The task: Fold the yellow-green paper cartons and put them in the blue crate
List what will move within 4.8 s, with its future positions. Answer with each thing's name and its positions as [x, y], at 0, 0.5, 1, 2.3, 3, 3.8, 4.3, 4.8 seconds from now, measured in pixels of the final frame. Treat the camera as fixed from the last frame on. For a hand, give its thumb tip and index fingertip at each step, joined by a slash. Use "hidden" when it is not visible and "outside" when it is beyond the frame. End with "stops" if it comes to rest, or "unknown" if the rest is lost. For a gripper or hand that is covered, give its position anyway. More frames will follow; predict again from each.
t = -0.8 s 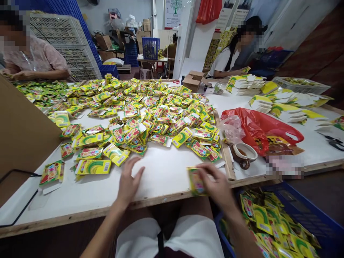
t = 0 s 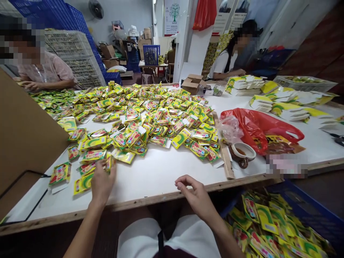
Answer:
yellow-green paper carton: [109, 164] [165, 176] [163, 180] hidden hidden hidden hidden hidden
yellow-green paper carton: [124, 156] [124, 156] [124, 156] [140, 166] [166, 176] [165, 177] [166, 175] hidden
yellow-green paper carton: hidden [136, 150] [136, 150] [136, 150] [136, 150] [136, 150] [136, 150] [146, 153]
left hand: [117, 166]/[109, 160] [163, 179]/[160, 166] [160, 172]/[160, 168] [152, 172]/[146, 166] [163, 174]/[159, 165] [163, 169]/[163, 168] [162, 172]/[165, 170] [146, 157]/[147, 147]
right hand: [179, 182]/[177, 185] [171, 172]/[171, 164] [166, 168]/[163, 166] [203, 191]/[200, 191] [169, 171]/[170, 164] [167, 167]/[166, 167] [166, 169]/[165, 170] [257, 185]/[255, 181]

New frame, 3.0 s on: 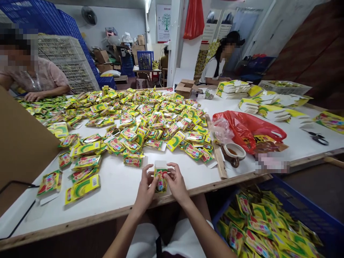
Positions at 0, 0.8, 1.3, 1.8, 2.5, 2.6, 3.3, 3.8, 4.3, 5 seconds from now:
yellow-green paper carton: [133, 161] [133, 161] [133, 161] [141, 159] [161, 183] [162, 184] [162, 186] [162, 185] [168, 184] hidden
left hand: [158, 177]/[155, 168] [159, 172]/[159, 171] [158, 176]/[161, 174] [142, 162]/[142, 151] [159, 179]/[160, 176] [159, 179]/[159, 174] [160, 179]/[161, 178] [160, 176]/[162, 175] [165, 182]/[168, 179] [159, 180]/[160, 173]
right hand: [164, 175]/[166, 167] [162, 170]/[161, 171] [162, 173]/[161, 173] [246, 183]/[245, 180] [166, 175]/[163, 174] [166, 173]/[163, 174] [164, 177]/[162, 178] [164, 172]/[162, 175] [175, 179]/[173, 180] [174, 147]/[173, 144]

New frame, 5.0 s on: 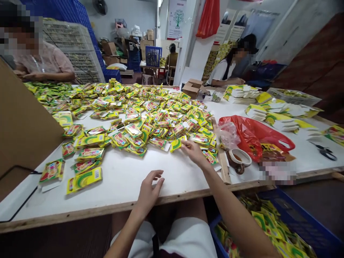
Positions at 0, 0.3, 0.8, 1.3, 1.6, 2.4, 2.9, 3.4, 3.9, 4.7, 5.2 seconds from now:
yellow-green paper carton: [178, 144] [163, 171] [168, 180] [169, 180] [169, 182] [170, 181] hidden hidden hidden hidden hidden
yellow-green paper carton: hidden hidden hidden hidden hidden hidden [131, 141] [136, 151] [167, 180] stops
left hand: [163, 178]/[163, 171] [164, 174]/[164, 166] [166, 176]/[164, 168] [166, 176]/[165, 172] [165, 173]/[165, 171] [165, 174]/[168, 173] [141, 139]/[129, 133] [137, 156]/[127, 147] [165, 180]/[162, 169] [166, 173]/[168, 170] [167, 169]/[167, 169]
right hand: [180, 146]/[178, 143] [170, 171]/[166, 164] [171, 170]/[167, 170] [171, 169]/[171, 172] [170, 171]/[168, 169] [171, 172]/[168, 172] [220, 191]/[216, 188] [173, 178]/[169, 178] [173, 176]/[171, 167] [171, 172]/[169, 170] [171, 166]/[169, 169]

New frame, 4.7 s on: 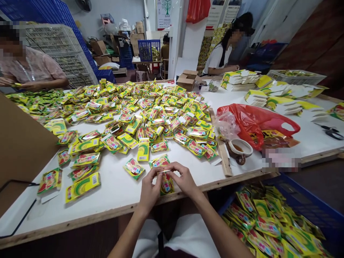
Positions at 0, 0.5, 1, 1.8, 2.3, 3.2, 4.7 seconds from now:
yellow-green paper carton: [165, 182] [166, 182] [186, 183] hidden hidden hidden hidden
yellow-green paper carton: [159, 162] [159, 162] [161, 164] [169, 181] [167, 184] [220, 188] hidden
yellow-green paper carton: [134, 168] [134, 168] [134, 168] [134, 168] [134, 168] [134, 168] [161, 183]
left hand: [163, 174]/[165, 171] [163, 170]/[164, 170] [161, 171]/[163, 165] [166, 177]/[165, 171] [166, 175]/[167, 175] [140, 168]/[134, 161] [159, 173]/[159, 171]
right hand: [168, 172]/[166, 170] [167, 167]/[166, 169] [190, 172]/[188, 174] [173, 173]/[173, 169] [170, 174]/[168, 172] [216, 174]/[212, 174] [164, 171]/[161, 171]

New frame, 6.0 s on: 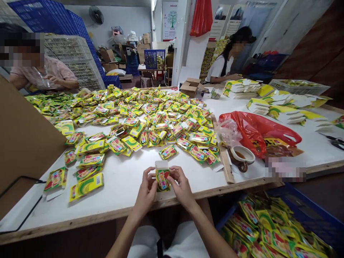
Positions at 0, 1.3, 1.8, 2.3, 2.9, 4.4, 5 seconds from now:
yellow-green paper carton: [162, 177] [155, 190] [154, 189] hidden hidden hidden hidden
yellow-green paper carton: [87, 187] [87, 187] [87, 187] [90, 185] [146, 188] [162, 186] hidden
left hand: [158, 180]/[155, 169] [153, 180]/[154, 178] [152, 178]/[154, 177] [99, 181]/[79, 181] [151, 188]/[150, 178] [161, 175]/[161, 175] [167, 159]/[166, 149]
right hand: [170, 177]/[170, 170] [157, 179]/[155, 178] [156, 177]/[154, 178] unknown

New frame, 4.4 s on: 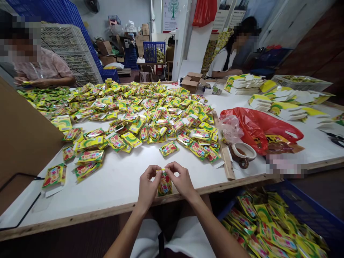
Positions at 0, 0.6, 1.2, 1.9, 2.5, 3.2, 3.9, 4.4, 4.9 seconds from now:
yellow-green paper carton: [168, 148] [169, 148] [168, 174] [168, 182] [168, 183] hidden hidden hidden hidden
yellow-green paper carton: [132, 140] [132, 140] [132, 140] [132, 140] [132, 140] [130, 138] [166, 180] [168, 184] [167, 183]
left hand: [162, 171]/[162, 172] [168, 155]/[167, 146] [168, 178]/[162, 165] [166, 172]/[167, 171] [166, 172]/[168, 171] [136, 142]/[138, 136] [162, 175]/[162, 174] [165, 176]/[166, 174] [165, 174]/[166, 173]
right hand: [167, 170]/[166, 170] [245, 190]/[245, 192] [174, 173]/[176, 165] [171, 170]/[169, 168] [170, 169]/[168, 171] [228, 184]/[226, 184] [170, 174]/[168, 173] stops

